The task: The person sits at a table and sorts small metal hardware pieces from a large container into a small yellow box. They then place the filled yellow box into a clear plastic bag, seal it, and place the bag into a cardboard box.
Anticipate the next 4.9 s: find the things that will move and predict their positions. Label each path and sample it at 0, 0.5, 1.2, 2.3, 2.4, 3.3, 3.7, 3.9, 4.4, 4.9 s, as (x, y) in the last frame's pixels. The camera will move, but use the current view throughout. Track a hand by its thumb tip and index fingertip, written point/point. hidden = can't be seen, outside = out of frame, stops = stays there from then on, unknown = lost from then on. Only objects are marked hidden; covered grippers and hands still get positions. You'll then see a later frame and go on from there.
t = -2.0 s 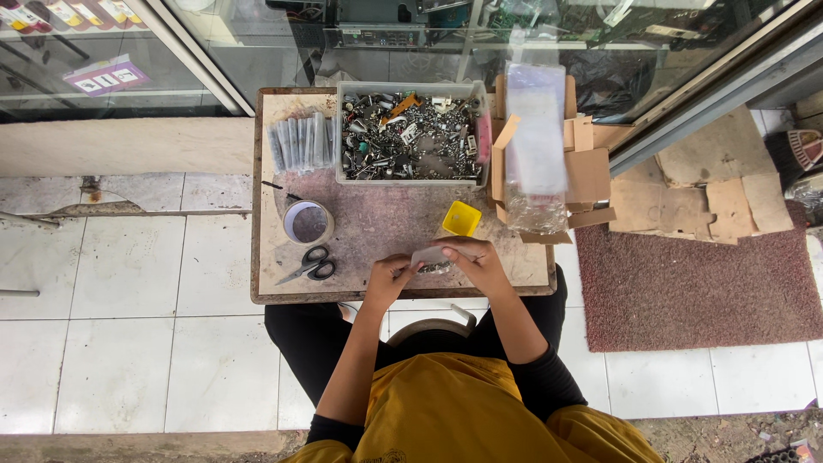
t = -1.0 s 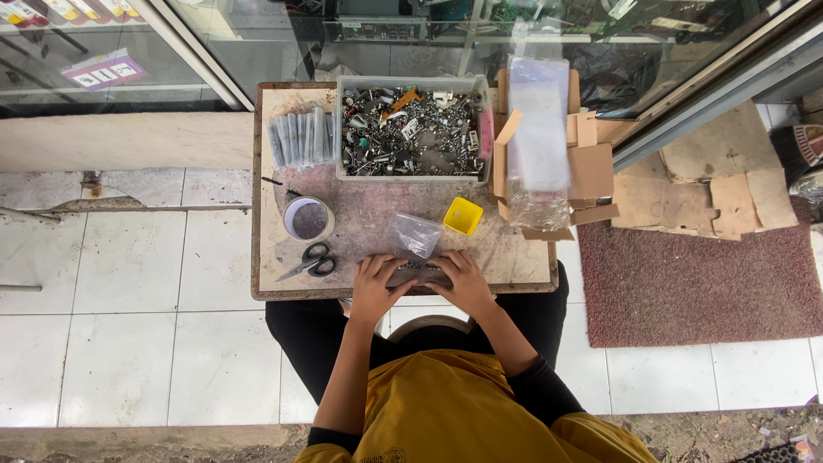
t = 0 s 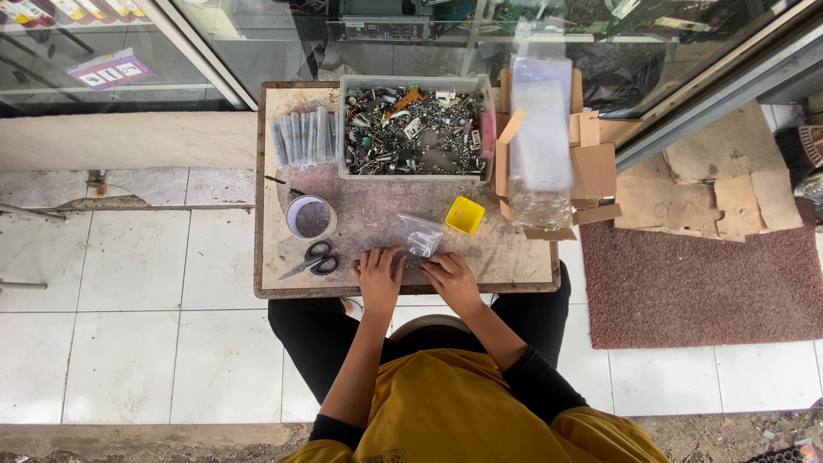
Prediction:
small clear plastic bag of metal parts: (418, 248) (420, 246) (421, 258) (421, 267) (421, 268) (415, 268) (419, 267) (417, 267) stops
left hand: (404, 257)/(400, 250) (415, 264)/(411, 260) (413, 270)/(410, 265) (414, 276)/(407, 267) (412, 275)/(405, 268) (397, 267)/(393, 270) (414, 273)/(411, 264) (409, 272)/(406, 262) (405, 266)/(399, 266) (412, 274)/(403, 264)
right hand: (424, 268)/(421, 263) (448, 253)/(450, 244) (442, 239)/(438, 208) (433, 276)/(436, 267) (438, 273)/(440, 266) (426, 274)/(426, 267) (429, 272)/(429, 265) (431, 268)/(431, 264) (434, 254)/(439, 253) (427, 265)/(427, 257)

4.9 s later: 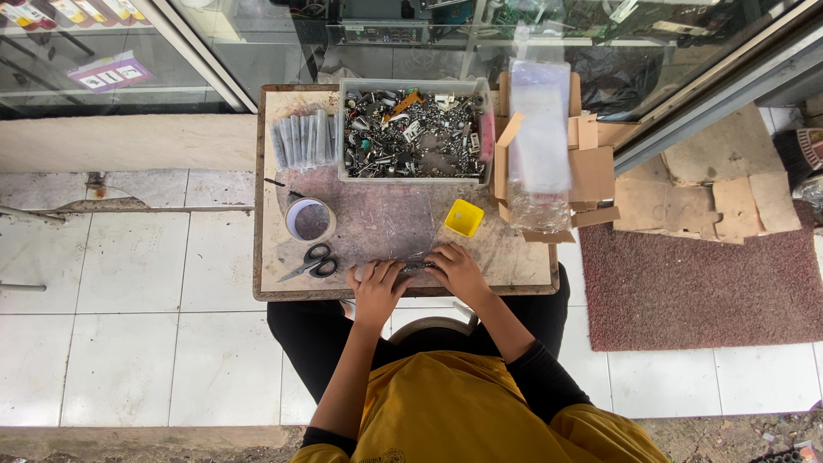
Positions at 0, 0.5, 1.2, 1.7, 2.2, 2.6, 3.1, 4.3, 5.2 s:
small clear plastic bag of metal parts: (413, 264) (411, 258) (406, 255) (404, 250) (411, 254) (411, 249) (408, 249) (403, 247) (398, 245)
left hand: (411, 276)/(402, 265) (396, 264)/(394, 259) (396, 264)/(392, 259) (392, 254)/(388, 254) (403, 263)/(401, 255) (405, 256)/(401, 247) (403, 255)/(401, 249) (398, 253)/(399, 247) (397, 246)/(390, 229)
right hand: (426, 267)/(427, 259) (432, 257)/(431, 252) (420, 255)/(420, 250) (422, 253)/(419, 246) (431, 252)/(427, 249) (427, 250)/(424, 248) (419, 252)/(419, 246) (415, 245)/(417, 241) (410, 246)/(409, 244)

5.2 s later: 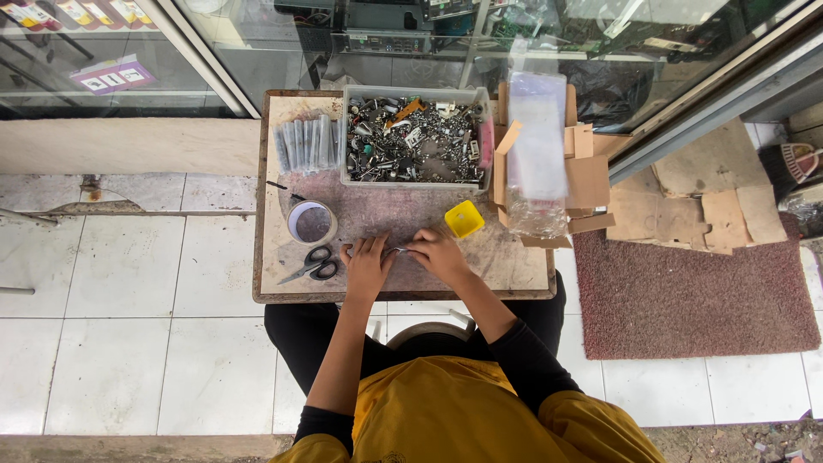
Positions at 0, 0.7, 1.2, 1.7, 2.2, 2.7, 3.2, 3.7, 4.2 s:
small clear plastic bag of metal parts: (397, 248) (402, 243) (401, 239) (404, 239) (398, 242) (401, 243) (397, 241) (378, 212) (295, 134)
left hand: (396, 250)/(389, 233) (392, 250)/(397, 247) (391, 249)/(397, 247) (391, 247)/(396, 247) (391, 250)/(396, 247) (390, 249)/(396, 248) (392, 250)/(393, 245) (360, 227)/(361, 222) (290, 148)/(289, 148)
right hand: (409, 250)/(408, 248) (414, 244)/(414, 241) (354, 169)/(350, 169) (345, 166)/(346, 165) (403, 239)/(403, 235) (409, 242)/(408, 236) (407, 241)/(403, 232) (443, 279)/(435, 268) (452, 293)/(440, 286)

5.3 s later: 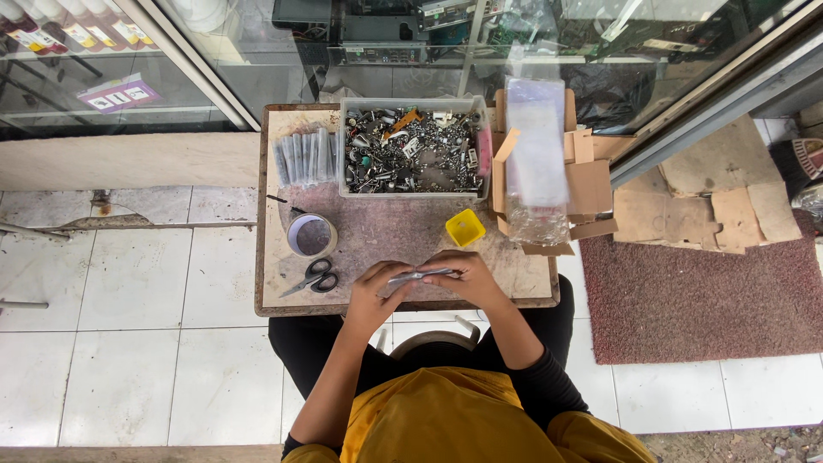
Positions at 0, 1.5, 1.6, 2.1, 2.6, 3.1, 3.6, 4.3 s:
small clear plastic bag of metal parts: (418, 275) (396, 292) (394, 292) (371, 272) (386, 262) (393, 262) (289, 155) (280, 155)
left hand: (412, 279)/(414, 267) (391, 300)/(393, 302) (388, 301)/(391, 301) (367, 286)/(367, 287) (381, 278)/(380, 278) (381, 277)/(380, 277) (266, 159)/(264, 171) (294, 168)/(289, 168)
right hand: (423, 280)/(418, 270) (353, 194)/(351, 190) (353, 194)/(351, 190) (357, 214)/(358, 209) (395, 264)/(393, 261) (392, 266)/(408, 262) (423, 278)/(421, 278) (439, 289)/(435, 292)

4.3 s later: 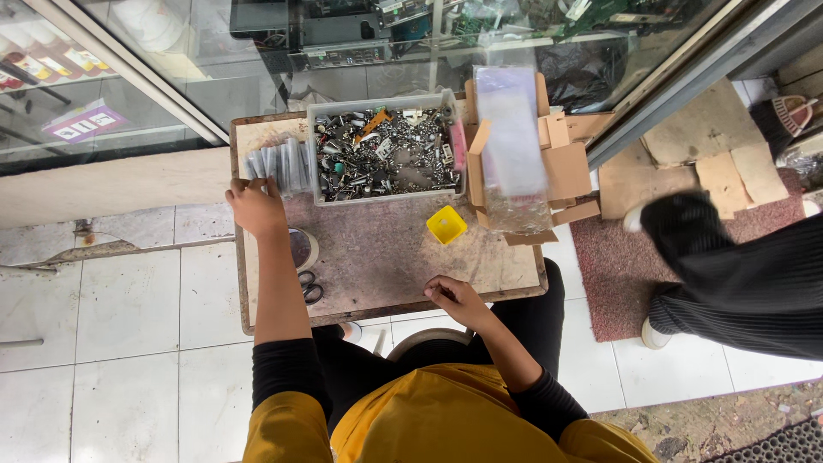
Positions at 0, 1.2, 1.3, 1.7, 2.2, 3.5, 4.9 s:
pack of clear plastic bags: (512, 145) (511, 142) (510, 142) (509, 140) (520, 128) (537, 143) (595, 113)
flat unfolded cardboard box: (552, 170) (552, 170) (552, 170) (548, 168) (504, 162) (485, 169) (487, 169)
left hand: (271, 182)/(265, 183) (459, 223)/(458, 223) (471, 207)/(462, 213) (474, 200)/(466, 206) (479, 182)/(478, 185) (442, 181)/(433, 181) (428, 175)/(421, 163)
right hand: (428, 291)/(425, 294) (484, 192)/(495, 156) (478, 206)/(492, 159) (488, 203)/(495, 160) (539, 168)/(528, 147) (559, 173)/(549, 146) (631, 139)/(642, 108)

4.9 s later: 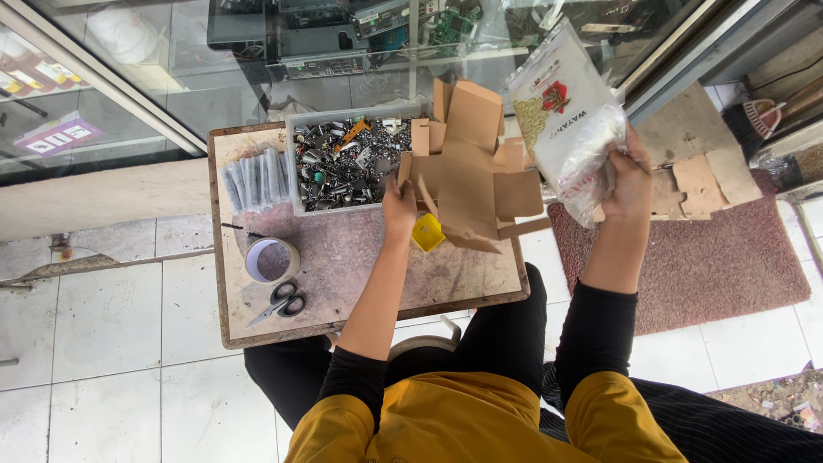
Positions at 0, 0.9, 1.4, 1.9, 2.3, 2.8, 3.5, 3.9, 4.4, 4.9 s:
pack of clear plastic bags: (570, 122) (626, 134) (633, 208) (533, 243) (525, 259) (503, 248) (484, 218) (488, 194) (492, 173) (478, 194)
flat unfolded cardboard box: (468, 177) (480, 157) (481, 155) (484, 149) (483, 153) (496, 174) (502, 166) (516, 120) (398, 197) (370, 285)
left hand: (410, 184)/(403, 172) (419, 182)/(415, 172) (422, 181)/(412, 175) (430, 183)/(414, 177) (430, 178)/(411, 166) (438, 185)/(424, 169) (439, 171)/(422, 154) (430, 113)/(410, 92) (342, 224)/(329, 201) (319, 317)/(314, 297)
right hand: (606, 148)/(614, 117) (639, 154)/(678, 105) (640, 210)/(662, 189) (558, 252)/(563, 226) (537, 255)/(541, 245) (523, 227)/(528, 215) (494, 202)/(495, 197) (494, 206)/(500, 194) (491, 201)/(520, 182) (503, 209)/(518, 188)

